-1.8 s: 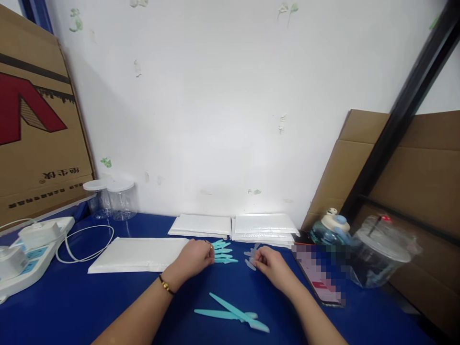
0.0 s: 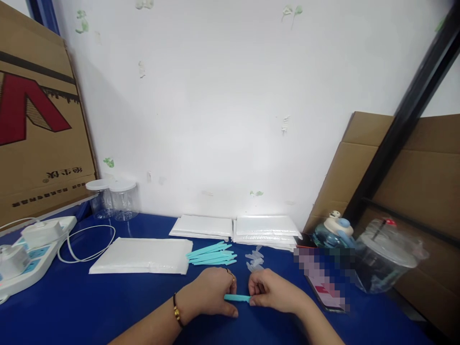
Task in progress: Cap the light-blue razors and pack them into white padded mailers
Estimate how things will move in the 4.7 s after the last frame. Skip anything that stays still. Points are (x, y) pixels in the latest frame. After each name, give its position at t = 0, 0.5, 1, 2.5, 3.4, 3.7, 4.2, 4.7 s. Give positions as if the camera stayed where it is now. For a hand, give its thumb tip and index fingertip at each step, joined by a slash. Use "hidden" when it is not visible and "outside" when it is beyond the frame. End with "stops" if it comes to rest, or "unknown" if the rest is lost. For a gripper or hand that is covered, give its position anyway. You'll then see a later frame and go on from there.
light-blue razor: (233, 298) (241, 276) (236, 269) (235, 280) (231, 282) (229, 289) stops
clear razor cap: (252, 299) (258, 281) (258, 258) hidden hidden hidden hidden hidden
clear razor cap: hidden hidden hidden (250, 278) (249, 285) (246, 290) stops
left hand: (235, 312)/(231, 300) (237, 276)/(238, 278) (231, 269)/(230, 277) (223, 281)/(225, 281) (225, 275)/(224, 267) (219, 266)/(218, 266) (222, 254)/(221, 258) (226, 256)/(225, 261)
right hand: (252, 307)/(253, 300) (258, 283)/(262, 284) (262, 261)/(260, 263) (256, 281)/(252, 281) (262, 272)/(259, 272) (268, 269)/(263, 267) (263, 258)/(262, 263) (258, 264)/(257, 259)

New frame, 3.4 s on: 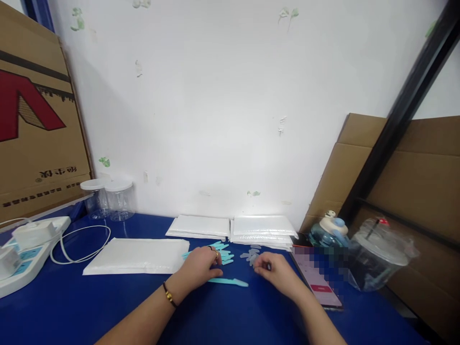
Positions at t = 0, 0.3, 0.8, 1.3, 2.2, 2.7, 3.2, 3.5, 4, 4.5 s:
light-blue razor: hidden hidden (222, 253) (225, 258) (230, 276) (224, 285) stops
light-blue razor: hidden hidden hidden hidden hidden (220, 267) (222, 270) (227, 278) (223, 282) (223, 282)
clear razor cap: hidden hidden hidden (248, 258) (240, 274) (242, 281) (242, 281) hidden hidden hidden
clear razor cap: hidden hidden hidden hidden hidden hidden (239, 269) (237, 278) (241, 280) (241, 280)
left hand: (221, 275)/(220, 267) (215, 265)/(215, 266) (218, 254)/(217, 258) (222, 256)/(221, 261) (227, 275)/(227, 276) (218, 266)/(216, 271) (220, 267)/(220, 272) (226, 276)/(227, 281) (209, 259)/(211, 259) (219, 255)/(220, 260)
right hand: (258, 271)/(255, 272) (264, 268)/(259, 267) (260, 258)/(259, 263) (254, 263)/(254, 259) (243, 279)/(242, 277) (258, 265)/(251, 262) (243, 269)/(244, 271) (239, 277)/(240, 280) (269, 260)/(270, 261) (263, 265)/(261, 269)

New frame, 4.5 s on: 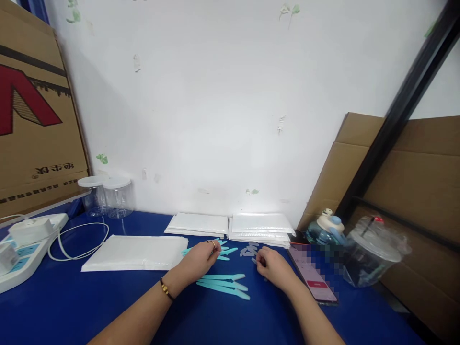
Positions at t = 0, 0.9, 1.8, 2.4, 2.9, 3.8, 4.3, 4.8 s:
light-blue razor: (223, 252) (227, 264) (225, 277) (225, 277) (225, 277) hidden hidden hidden
light-blue razor: hidden hidden (218, 262) (228, 271) (226, 267) (227, 279) stops
clear razor cap: hidden hidden (252, 266) (239, 269) (239, 267) (246, 278) hidden hidden
left hand: (218, 252)/(219, 257) (227, 258)/(222, 268) (215, 262)/(214, 263) (224, 271)/(224, 272) (222, 267)/(221, 270) (211, 255)/(212, 248) (212, 259)/(212, 261) (218, 261)/(217, 263)
right hand: (262, 262)/(260, 266) (244, 266)/(243, 266) (257, 268)/(255, 271) (248, 268)/(243, 272) (247, 268)/(243, 272) (260, 255)/(255, 254) (248, 261)/(246, 267) (245, 262)/(243, 267)

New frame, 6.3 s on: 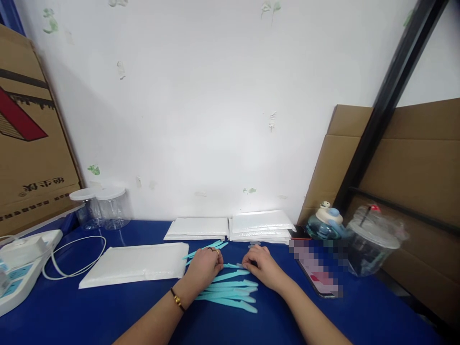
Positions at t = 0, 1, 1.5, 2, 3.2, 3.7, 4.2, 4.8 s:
light-blue razor: hidden (220, 260) (228, 263) (228, 270) stops
light-blue razor: hidden hidden hidden (213, 251) (220, 260) (226, 261) stops
clear razor cap: hidden hidden hidden (253, 246) (246, 258) (241, 261) stops
left hand: (221, 265)/(220, 266) (218, 257)/(216, 261) (225, 260)/(223, 265) (212, 257)/(211, 251) (213, 259)/(214, 261) (218, 261)/(219, 263) (219, 261)/(220, 264) (205, 251)/(207, 246)
right hand: (245, 264)/(244, 268) (254, 256)/(252, 261) (248, 261)/(246, 266) (261, 251)/(255, 247) (253, 262)/(251, 260) (249, 263)/(246, 263) (251, 264)/(248, 263) (263, 249)/(255, 244)

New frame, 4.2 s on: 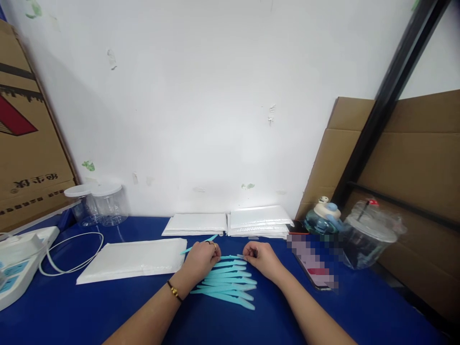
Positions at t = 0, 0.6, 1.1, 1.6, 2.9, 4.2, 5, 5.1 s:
bunch of light-blue razors: hidden hidden hidden (230, 285) (245, 278) (234, 278) (244, 256) (240, 256)
light-blue razor: (210, 239) (207, 241) (220, 251) (228, 256) hidden hidden hidden hidden
clear razor cap: (253, 238) (253, 238) (243, 249) (238, 256) hidden hidden hidden hidden
left hand: (217, 256)/(218, 259) (203, 246)/(205, 241) (215, 250)/(218, 255) (223, 253)/(226, 258) (228, 285)/(231, 268) (226, 289)/(229, 278) (242, 270)/(241, 262) (247, 264)/(245, 255)
right hand: (249, 258)/(246, 258) (261, 244)/(254, 239) (250, 248)/(247, 253) (243, 253)/(240, 258) (281, 285)/(279, 254) (238, 290)/(234, 273) (248, 242)/(239, 234) (234, 233)/(223, 235)

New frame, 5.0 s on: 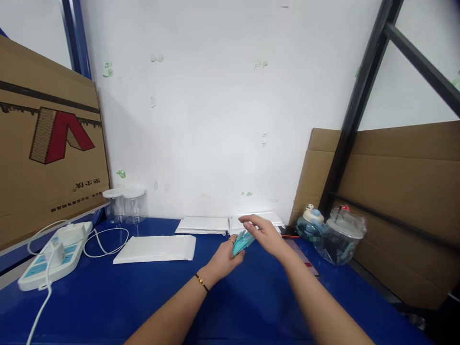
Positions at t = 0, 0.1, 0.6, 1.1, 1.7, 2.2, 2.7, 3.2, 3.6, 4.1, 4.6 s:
white padded mailer: (156, 249) (156, 249) (156, 249) (156, 249) (160, 250) (202, 234) (212, 257) (215, 254) (216, 255) (209, 256) (251, 219)
bunch of light-blue razors: (243, 241) (240, 239) (230, 254) (240, 268) (261, 247) (262, 201) (227, 212) (230, 212) hidden hidden hidden
left hand: (242, 253)/(241, 248) (245, 247)/(244, 242) (242, 261)/(236, 262) (248, 301)/(240, 303) (176, 265)/(183, 236) (200, 219)/(217, 216) (205, 238)/(230, 237) (213, 278)/(234, 251) (217, 264)/(228, 253) (212, 243)/(228, 256) (212, 237)/(218, 242)
right hand: (246, 225)/(239, 222) (237, 217)/(229, 221) (222, 236)/(217, 233) (236, 257)/(241, 268) (257, 231)/(256, 230) (260, 188)/(256, 194) (214, 210)/(212, 214) (214, 218)/(216, 216) (222, 213)/(219, 202) (243, 218)/(239, 218) (266, 208)/(268, 211)

